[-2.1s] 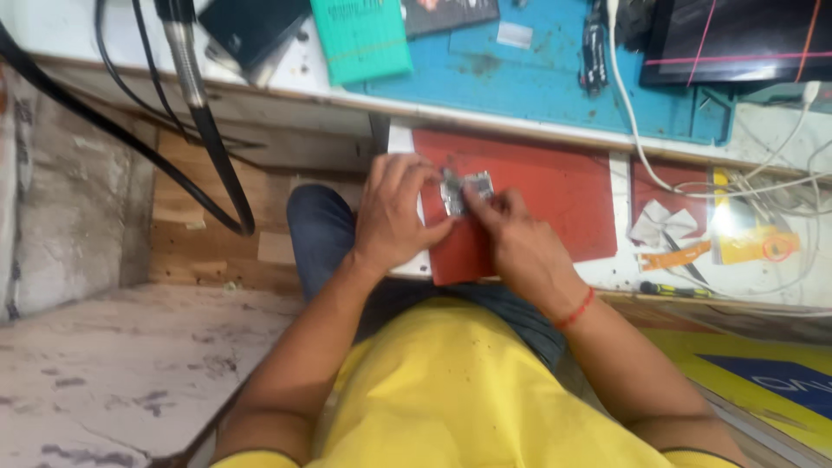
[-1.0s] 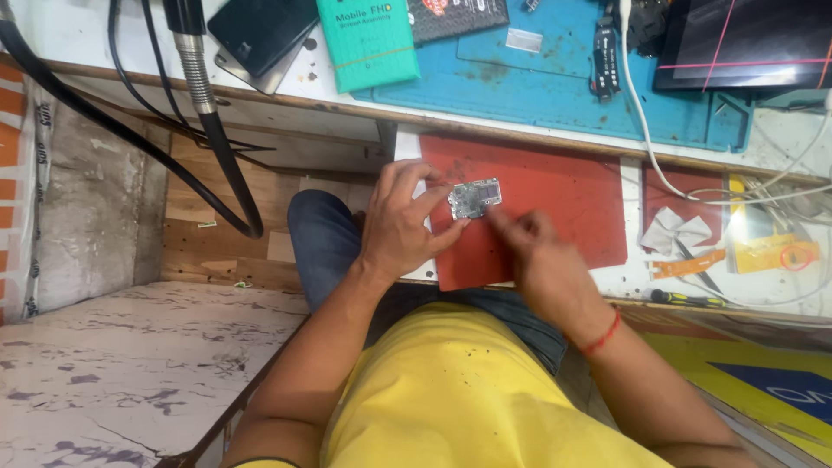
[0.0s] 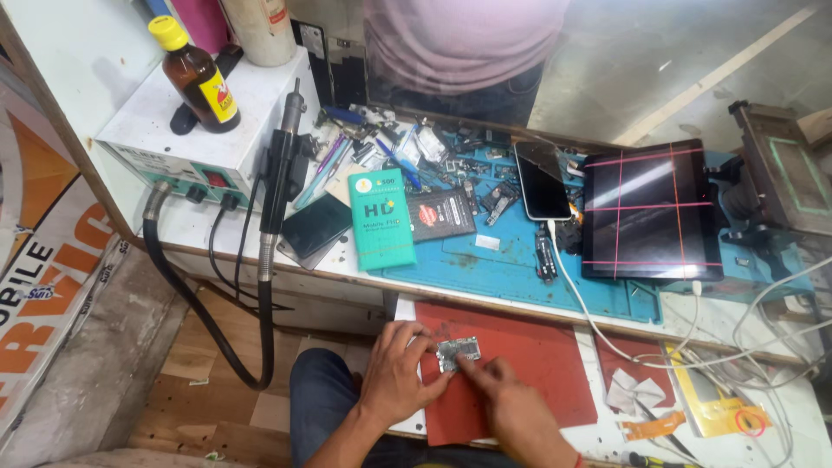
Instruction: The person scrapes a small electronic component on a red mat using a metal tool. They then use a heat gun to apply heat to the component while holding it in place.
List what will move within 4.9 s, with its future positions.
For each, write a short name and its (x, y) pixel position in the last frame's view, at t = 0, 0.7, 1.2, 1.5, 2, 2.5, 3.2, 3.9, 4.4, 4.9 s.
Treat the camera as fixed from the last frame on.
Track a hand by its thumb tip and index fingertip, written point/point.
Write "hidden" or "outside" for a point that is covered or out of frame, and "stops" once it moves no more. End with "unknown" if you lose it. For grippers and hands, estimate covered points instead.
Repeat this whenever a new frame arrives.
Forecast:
purple toothbrush: (455, 356) (453, 356) (455, 346) (457, 350) (460, 351) (470, 344) (462, 351) (460, 350) (463, 347) (457, 355)
left hand: (446, 374)/(430, 348) (448, 369)/(436, 332) (450, 368)/(433, 332) (451, 369)/(434, 337) (451, 367)/(433, 341) (450, 365)/(434, 334) stops

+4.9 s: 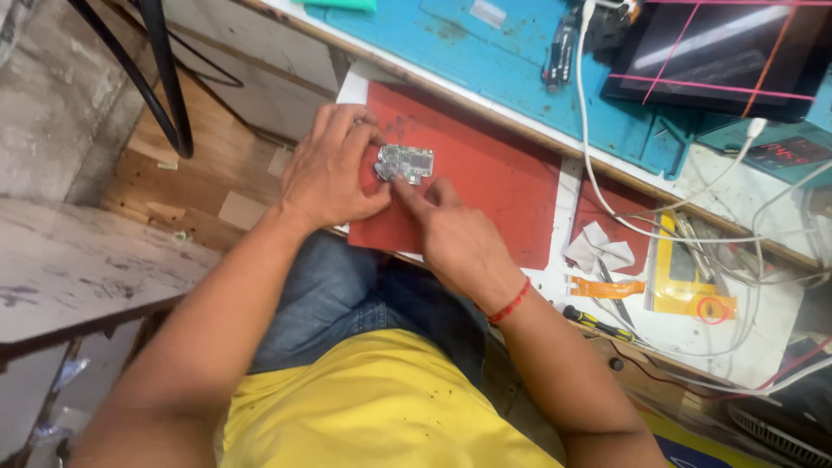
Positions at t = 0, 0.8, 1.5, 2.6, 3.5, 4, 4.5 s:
purple toothbrush: (394, 175) (411, 171) (399, 177) (428, 172) (405, 172) (406, 186) (410, 183)
right hand: (443, 212)/(408, 167) (449, 223)/(425, 172) (434, 225)/(416, 175) (450, 217)/(437, 170) (411, 246)/(418, 182) (441, 236)/(415, 181) (446, 241)/(423, 189)

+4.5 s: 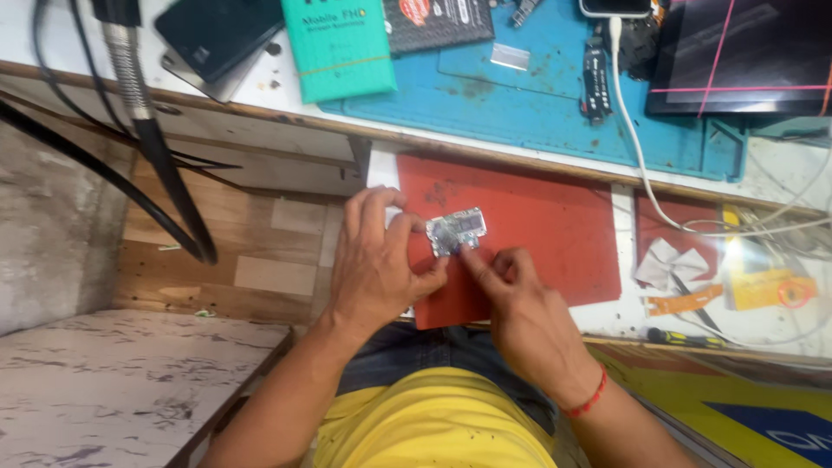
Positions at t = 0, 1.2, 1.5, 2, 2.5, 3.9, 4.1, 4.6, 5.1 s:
purple toothbrush: (456, 243) (448, 248) (456, 242) (485, 220) (476, 209) (451, 226) (460, 240) stops
right hand: (507, 296)/(471, 247) (507, 292)/(460, 250) (515, 286)/(468, 247) (530, 276)/(496, 232) (525, 267)/(489, 223) (503, 281)/(465, 238) (512, 290)/(476, 245) (512, 280)/(477, 230) (510, 285)/(475, 238)

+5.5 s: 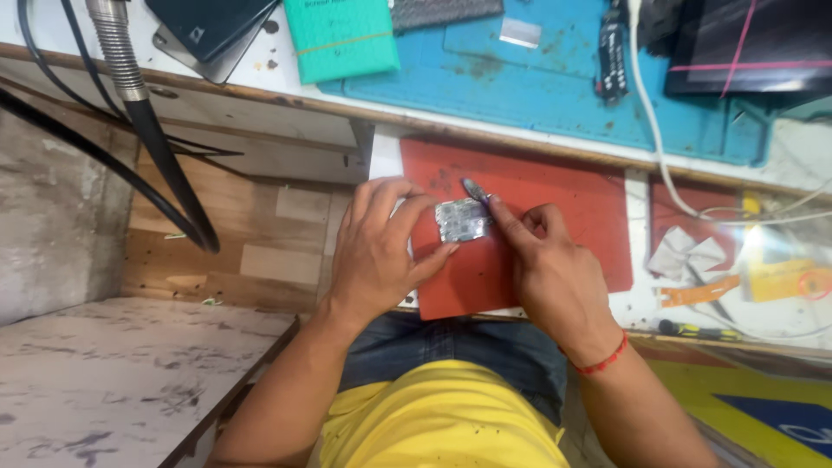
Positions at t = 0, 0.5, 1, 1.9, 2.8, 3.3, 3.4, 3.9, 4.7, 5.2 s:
purple toothbrush: (478, 192) (482, 203) (488, 197) (462, 235) (457, 229) (455, 229) (481, 211) (471, 218) (473, 208) (480, 219)
right hand: (526, 257)/(494, 207) (523, 274)/(496, 218) (533, 262)/(502, 212) (513, 279)/(480, 239) (514, 287)/(471, 231) (512, 287)/(468, 230) (519, 266)/(491, 218) (517, 271)/(477, 216) (512, 265)/(483, 216) (518, 261)/(482, 212)

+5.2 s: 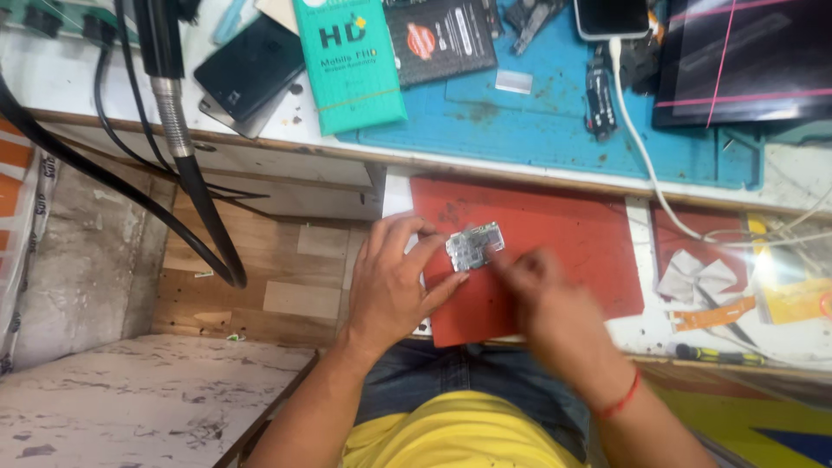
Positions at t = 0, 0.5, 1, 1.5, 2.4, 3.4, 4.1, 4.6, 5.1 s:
purple toothbrush: (486, 251) (473, 249) (476, 257) (475, 258) (471, 260) (490, 239) (501, 225) (496, 226) (495, 234)
right hand: (524, 292)/(488, 245) (521, 301)/(483, 253) (523, 299)/(485, 256) (518, 304)/(482, 259) (527, 309)/(483, 263) (531, 302)/(494, 254) (542, 286)/(512, 240) (541, 291)/(508, 240) (539, 295)/(507, 247)

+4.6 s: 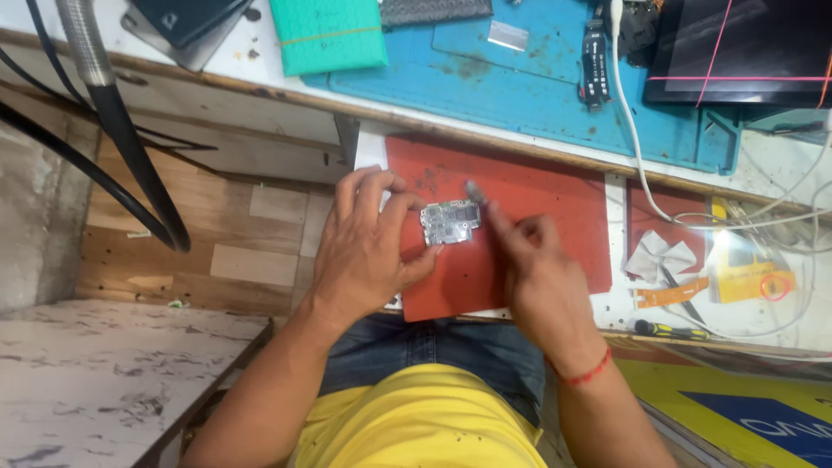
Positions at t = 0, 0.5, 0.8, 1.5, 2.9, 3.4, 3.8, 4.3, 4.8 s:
small phone circuit board: (450, 221) (447, 226) (449, 223) (457, 227) (465, 259) (465, 259) (465, 259) (444, 229) (461, 223)
purple toothbrush: (477, 195) (475, 204) (464, 212) (479, 210) (525, 191) (567, 228) (615, 269) stops
black heat gun with hose: (83, 36) (83, 36) (83, 36) hidden outside (441, 207) (340, 287) (324, 259) (342, 271)
left hand: (434, 249)/(416, 202) (435, 255)/(417, 207) (439, 253)/(419, 209) (441, 251)/(421, 213) outside (423, 287)/(427, 266) (399, 255)/(397, 222) (378, 244)/(374, 220) (400, 249)/(392, 227)
right hand: (519, 264)/(488, 210) (516, 268)/(487, 218) (507, 270)/(473, 221) (520, 270)/(489, 223) (529, 246)/(542, 196) (506, 219)/(506, 172) (427, 284)/(438, 251) (478, 236)/(459, 201) (490, 230)/(480, 200)

